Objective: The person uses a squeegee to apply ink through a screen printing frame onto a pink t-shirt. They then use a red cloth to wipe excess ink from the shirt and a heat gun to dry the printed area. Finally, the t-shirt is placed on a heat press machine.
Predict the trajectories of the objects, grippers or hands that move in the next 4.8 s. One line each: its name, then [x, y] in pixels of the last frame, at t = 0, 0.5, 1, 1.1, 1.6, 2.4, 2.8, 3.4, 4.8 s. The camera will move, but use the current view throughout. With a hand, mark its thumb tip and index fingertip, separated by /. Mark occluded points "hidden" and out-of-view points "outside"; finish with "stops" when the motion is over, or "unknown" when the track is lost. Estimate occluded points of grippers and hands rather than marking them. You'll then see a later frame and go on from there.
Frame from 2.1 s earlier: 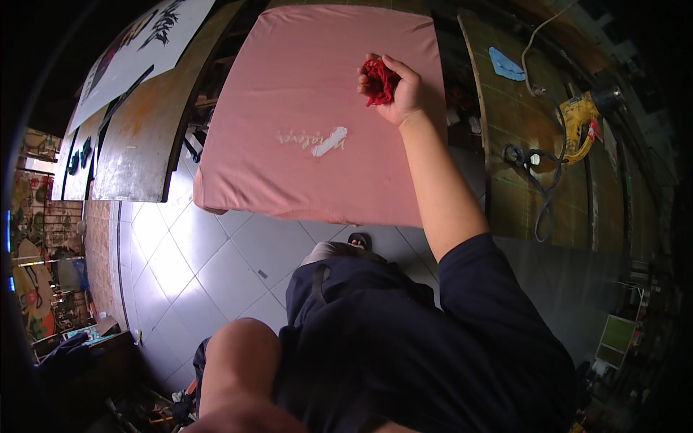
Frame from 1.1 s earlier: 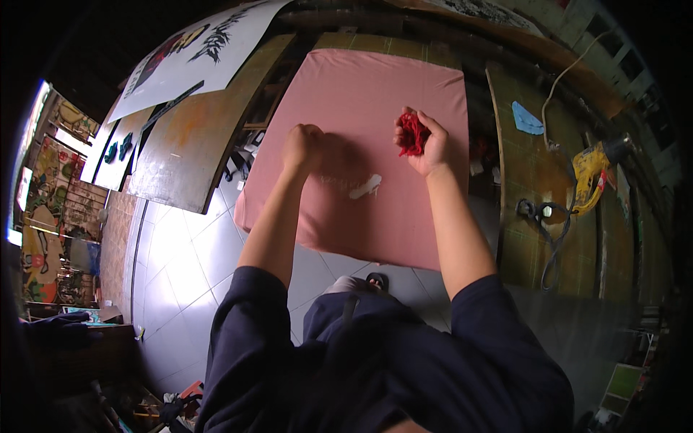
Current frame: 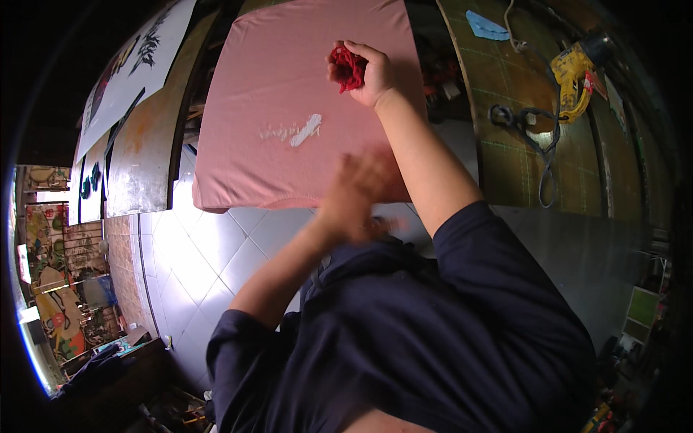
red cloth: [348, 68] [354, 68] [358, 68] [357, 69] [359, 68] [346, 79] [366, 83] [291, 72] [146, 139]
left hand: [397, 222]/[388, 175] [404, 237]/[391, 222] [338, 155]/[289, 115] [331, 163]/[286, 122] [343, 166]/[306, 120] [239, 198]/[202, 176] [211, 236]/[180, 224] [149, 208]/[138, 204] [224, 149]/[200, 135]
right hand: [351, 43]/[337, 46] [355, 43]/[341, 47] [359, 43]/[345, 46] [358, 44]/[344, 46] [360, 44]/[346, 46] [340, 60]/[331, 60] [356, 61]/[349, 59] [279, 51]/[283, 51] [551, 153]/[552, 146]

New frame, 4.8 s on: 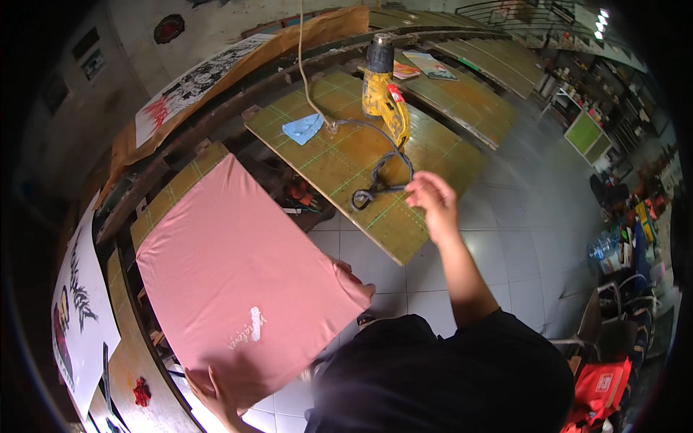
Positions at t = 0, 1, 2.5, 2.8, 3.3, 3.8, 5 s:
yellow heat gun: [380, 95] [373, 48] [186, 272] [186, 289] [182, 290] [195, 288] [210, 282]
left hand: [208, 370]/[182, 368] [214, 355]/[188, 373] [222, 353]/[190, 369] [224, 354]/[190, 368] stops
right hand: [413, 181]/[410, 174] [385, 74]/[383, 72] [222, 247]/[190, 234] [219, 266]/[185, 259] [217, 267]/[180, 258] [231, 275]/[199, 263] [249, 265]/[213, 260]

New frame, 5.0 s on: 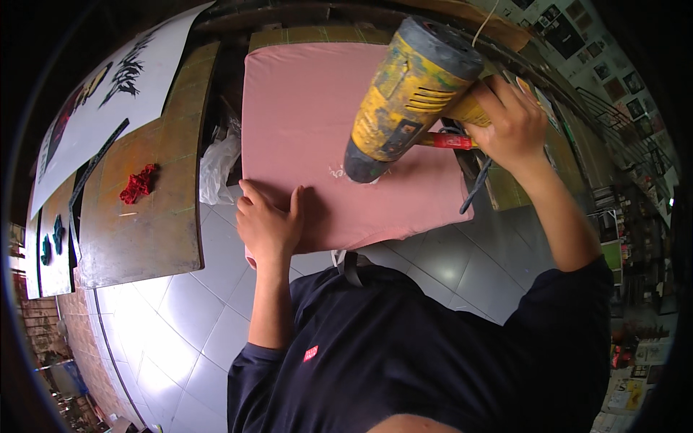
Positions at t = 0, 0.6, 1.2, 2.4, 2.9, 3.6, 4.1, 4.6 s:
yellow heat gun: [412, 97] [428, 86] [434, 95] [412, 84] [408, 79] [388, 77] [352, 84] [401, 75]
right hand: [465, 112]/[467, 83] [476, 121]/[483, 87] [481, 122]/[489, 89] [463, 101]/[468, 70] [452, 80]/[449, 65] [429, 74]/[430, 53] [398, 74]/[405, 57] [450, 72]/[450, 60]

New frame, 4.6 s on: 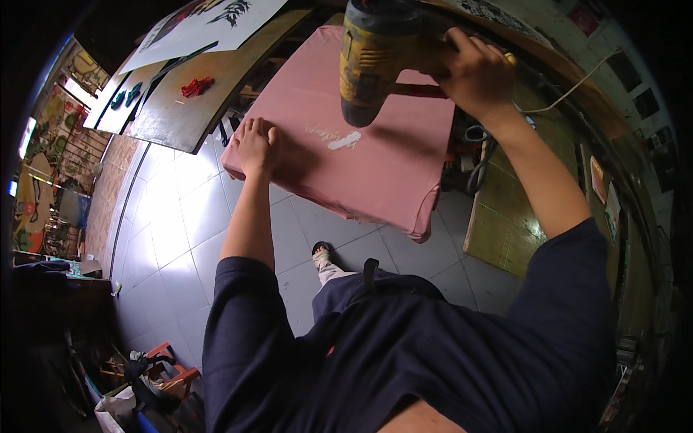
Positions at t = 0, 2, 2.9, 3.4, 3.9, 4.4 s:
yellow heat gun: [375, 56] [380, 63] [541, 104] [565, 152] [555, 157] [567, 165]
left hand: [273, 129]/[263, 119] [266, 131]/[261, 121] [260, 131]/[255, 123] [258, 129]/[252, 125] [259, 129]/[250, 131] [280, 129]/[262, 121]
right hand: [439, 67]/[435, 52] [436, 67]/[436, 43] [553, 123]/[531, 130] [561, 166]/[543, 163] [553, 167]/[539, 168] [565, 174]/[551, 171]

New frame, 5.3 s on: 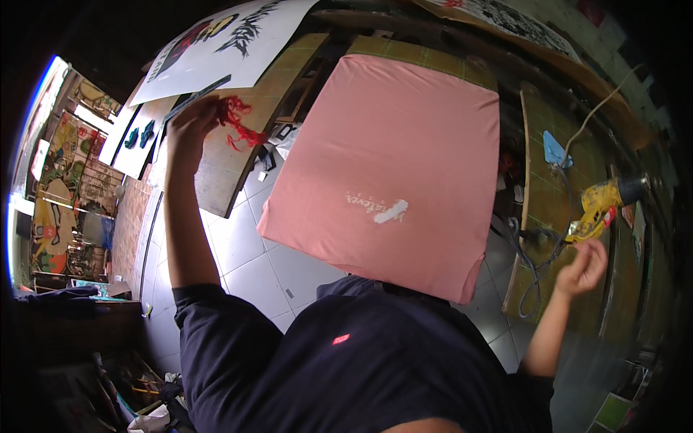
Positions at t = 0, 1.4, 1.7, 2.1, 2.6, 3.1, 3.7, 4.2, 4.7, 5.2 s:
red cloth: [238, 121] [482, 268] [477, 268] [479, 267] [481, 270] [467, 154] [448, 154] [443, 157] [355, 186] [367, 203]
left hand: [214, 105]/[220, 95] outside outside outside outside [360, 214]/[333, 169] [401, 256]/[394, 202] [408, 229]/[399, 184] [355, 184]/[358, 169] [361, 197]/[354, 180]
right hand: [586, 247]/[592, 239] [487, 239]/[469, 238] [475, 240]/[464, 240] [476, 241]/[467, 240] [485, 245]/[477, 242] [457, 137]/[448, 138] [455, 128]/[439, 128] [441, 132]/[429, 127] [430, 134]/[426, 120] [434, 129]/[427, 123]

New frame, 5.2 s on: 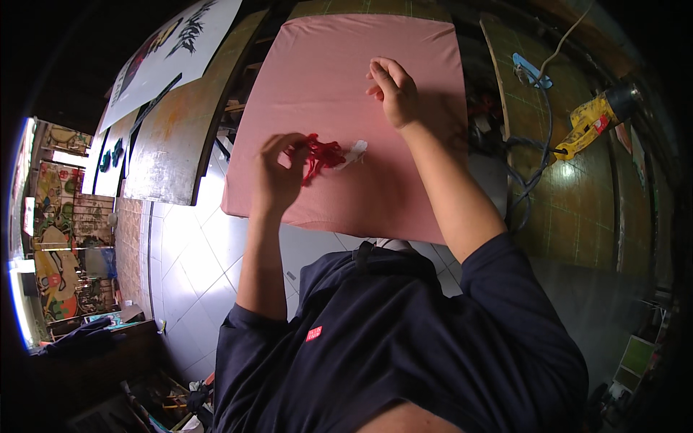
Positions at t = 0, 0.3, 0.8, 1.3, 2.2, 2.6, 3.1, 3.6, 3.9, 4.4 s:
red cloth: [316, 156] [307, 153] [320, 155] [323, 154] [335, 155] [340, 158] [343, 155] [318, 161] [318, 159] [311, 157]
left hand: [310, 152]/[301, 137] [333, 180]/[313, 141] [331, 156]/[325, 139] [369, 175]/[344, 131] [317, 147]/[313, 135] [314, 154]/[310, 141] [374, 190]/[336, 141] [406, 174]/[380, 121] [406, 145]/[376, 97] [399, 132]/[356, 85]
right hand: [373, 63]/[368, 62] [376, 61]/[370, 61] [385, 60]/[376, 61] [385, 60]/[378, 62] [389, 59]/[382, 62] [389, 57]/[381, 60] [390, 56]/[382, 60] [399, 56]/[387, 61] [418, 54]/[396, 60] [429, 55]/[403, 60]

